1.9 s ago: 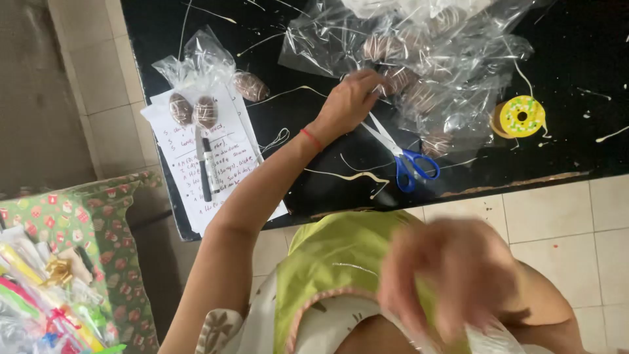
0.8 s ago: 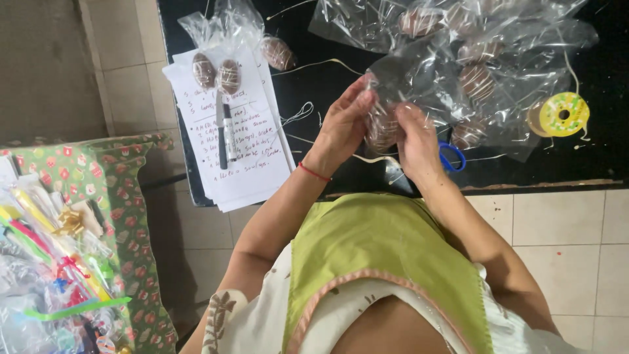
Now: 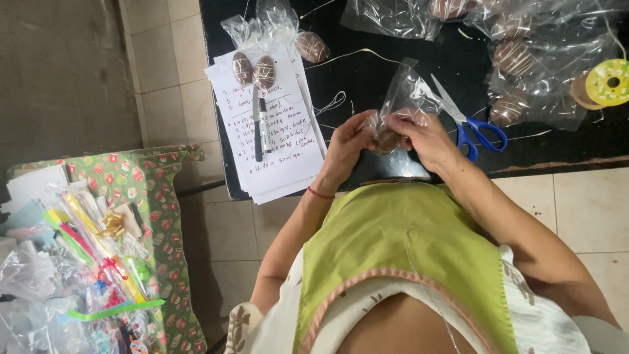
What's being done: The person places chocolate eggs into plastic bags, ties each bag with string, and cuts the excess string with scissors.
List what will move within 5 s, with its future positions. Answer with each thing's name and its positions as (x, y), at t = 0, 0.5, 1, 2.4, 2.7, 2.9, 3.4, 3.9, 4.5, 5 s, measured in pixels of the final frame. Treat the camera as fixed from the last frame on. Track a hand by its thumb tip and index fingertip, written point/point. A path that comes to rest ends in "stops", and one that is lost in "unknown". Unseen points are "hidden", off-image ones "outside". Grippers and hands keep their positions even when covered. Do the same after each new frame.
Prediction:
chocolate egg in clear bag: (386, 136) (392, 144) (380, 144) (382, 148) (382, 160) (394, 162) (394, 140) (395, 134) (376, 137) (378, 143)
piece of thin white string: (418, 275) (418, 275) (418, 275) hidden hidden (392, 100) (385, 124) (381, 128) (378, 145) (371, 137)
left hand: (373, 128)/(377, 118) (384, 137)/(379, 133) (375, 135)/(375, 133) (373, 142)/(375, 136) (376, 161)/(385, 160) (388, 167)/(399, 171) (381, 133)/(381, 126) (376, 130)/(380, 130) (373, 135)/(373, 137) (374, 142)/(368, 138)
right hand: (386, 120)/(387, 119) (390, 128)/(391, 125) (368, 130)/(372, 127) (571, 303)/outside (503, 92)/(502, 98) (396, 114)/(401, 118) (390, 120)/(384, 131) (373, 113)/(372, 114) (375, 141)/(373, 141) (365, 117)/(362, 119)

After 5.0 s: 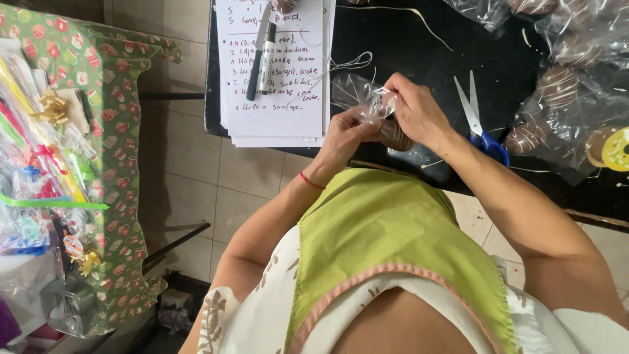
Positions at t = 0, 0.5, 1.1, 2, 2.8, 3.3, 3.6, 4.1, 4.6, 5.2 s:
chocolate egg in clear bag: (392, 129) (377, 102) (375, 94) (373, 100) (373, 94) (374, 94) (372, 98) (361, 105) (361, 97) (356, 100)
piece of thin white string: (382, 113) (387, 114) (379, 110) (370, 122) (366, 115) (365, 112) (370, 116) (366, 127) (358, 111) (355, 114)
left hand: (388, 126)/(384, 119) (374, 109)/(370, 107) (334, 102)/(371, 109) (363, 130)/(363, 119) (358, 120)/(358, 124) (351, 109)/(356, 117) (376, 110)/(374, 124) (356, 111)/(352, 122) (360, 122)/(353, 79) (355, 122)/(345, 81)
right hand: (390, 94)/(386, 95) (389, 97)/(394, 92) (384, 102)/(384, 100) (368, 121)/(365, 120) (369, 118)/(371, 114) (379, 121)/(386, 128) (378, 109)/(381, 119) (380, 113)/(386, 132) (363, 118)/(360, 109) (361, 112)/(356, 111)

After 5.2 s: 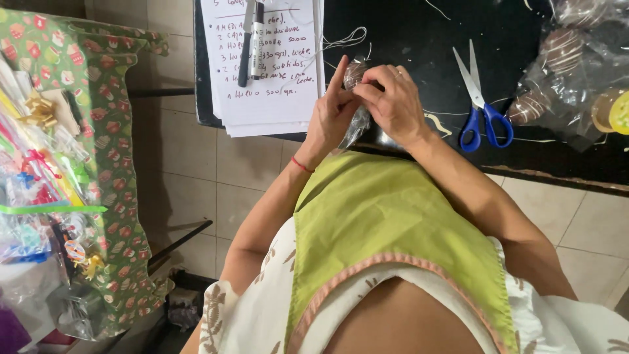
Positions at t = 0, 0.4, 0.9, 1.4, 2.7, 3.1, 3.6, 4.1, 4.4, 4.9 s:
chocolate egg in clear bag: (356, 78) (354, 79) (348, 82) (362, 83) (367, 85) (369, 83) (368, 79) stops
piece of thin white string: (354, 94) (355, 98) (361, 108) (370, 106) (371, 102) (378, 103) (372, 105) (374, 101) stops
left hand: (355, 102)/(343, 58) (353, 103)/(347, 66) (368, 118)/(365, 111) (358, 114)/(354, 113) (366, 105)/(369, 103) (371, 110)/(378, 107) (365, 105)/(361, 108) (371, 109)/(376, 100) (369, 106)/(373, 106) (367, 105)/(369, 110)
right hand: (361, 90)/(357, 89) (364, 97)/(362, 98) (368, 112)/(365, 115) (385, 115)/(379, 108) (376, 108)/(372, 112) (379, 105)/(377, 109) (373, 107)/(371, 110) (373, 109)/(368, 108) (378, 112)/(377, 108) (377, 100)/(381, 87)

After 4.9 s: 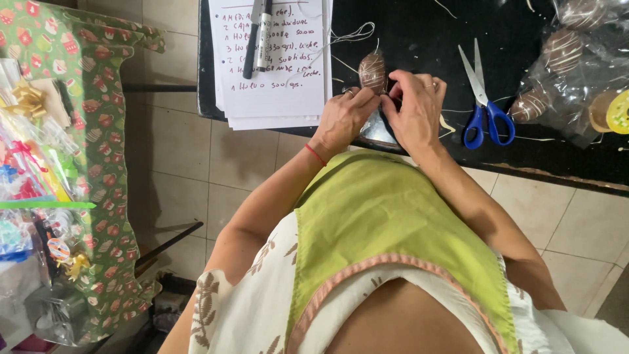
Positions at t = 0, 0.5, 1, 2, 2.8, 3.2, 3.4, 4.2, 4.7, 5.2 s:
piece of thin white string: (379, 97) (371, 96) (370, 97) (369, 98) (368, 99) (368, 102) (368, 104) (371, 105) (378, 102) (386, 104)
left hand: (372, 102)/(374, 107) (365, 101)/(369, 102) (365, 102)/(368, 104) (365, 108)/(368, 103) (368, 105)/(367, 102) (357, 99)/(357, 101) (353, 99)/(353, 101) (374, 106)/(358, 89) (383, 102)/(365, 87) (386, 103)/(371, 87)
right hand: (381, 97)/(387, 84) (371, 100)/(369, 97) (371, 97)/(369, 97) (373, 103)/(367, 104) (372, 104)/(367, 104) (378, 107)/(376, 99) (378, 110)/(380, 98) (377, 118)/(369, 112) (378, 114)/(378, 112) (392, 110)/(390, 114)

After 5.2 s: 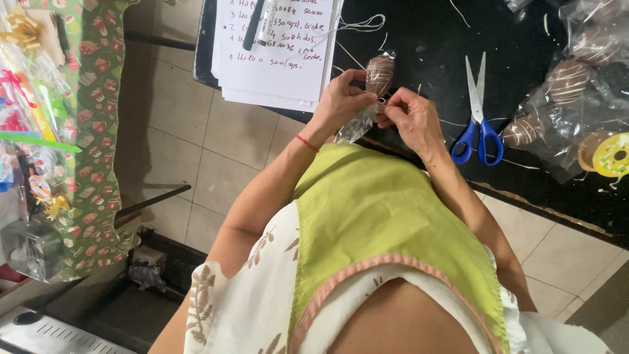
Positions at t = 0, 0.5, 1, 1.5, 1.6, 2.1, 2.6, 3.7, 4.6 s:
blue-handled scissors: (478, 118) (478, 118) (478, 118) (478, 118) (478, 118) (478, 118) (478, 118) (474, 121) (354, 142)
piece of thin white string: (380, 100) (377, 98) (374, 101) (371, 101) (372, 102) (377, 102) (375, 103) (370, 101) (361, 103)
left hand: (381, 99)/(370, 79) (365, 100)/(363, 74) (360, 105)/(362, 86) (351, 100)/(353, 93) (351, 94)/(355, 87) (376, 103)/(366, 102) (370, 99)/(364, 100) (344, 102)/(345, 105) (339, 105)/(338, 103)
right hand: (384, 107)/(382, 111) (385, 109)/(383, 111) (385, 109)/(382, 111) (389, 110)/(385, 111) (387, 110)/(385, 111) (379, 108)/(388, 106) (379, 105)/(382, 107) (459, 152)/(488, 131) (360, 153)/(355, 159)

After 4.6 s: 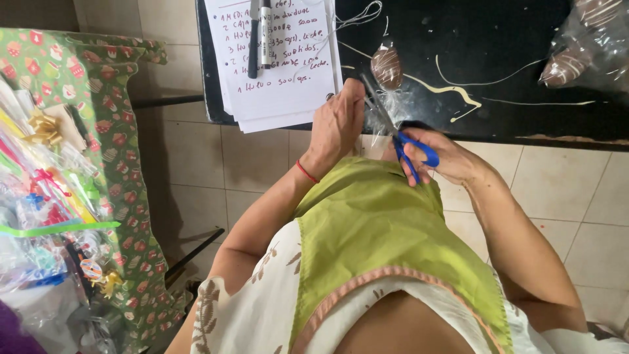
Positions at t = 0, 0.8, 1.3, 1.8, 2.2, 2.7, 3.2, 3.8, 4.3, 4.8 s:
chocolate egg in clear bag: (386, 69) (389, 71) (386, 73) (388, 74) (394, 78) outside outside outside outside outside
blue-handled scissors: (395, 132) (435, 156) (425, 145) (414, 132) (468, 117) (500, 82) (505, 72) stops
left hand: (363, 101)/(362, 100) (376, 69)/(389, 61) (386, 85)/(389, 50) (389, 83)/(389, 52) (396, 80)/(414, 58) (361, 11)/outside (359, 2)/outside outside outside outside
right hand: (402, 143)/(396, 151) (441, 175)/(421, 168) (423, 166)/(413, 159) (403, 149)/(409, 143) (448, 138)/(472, 124) (493, 110)/(512, 86) outside outside outside outside

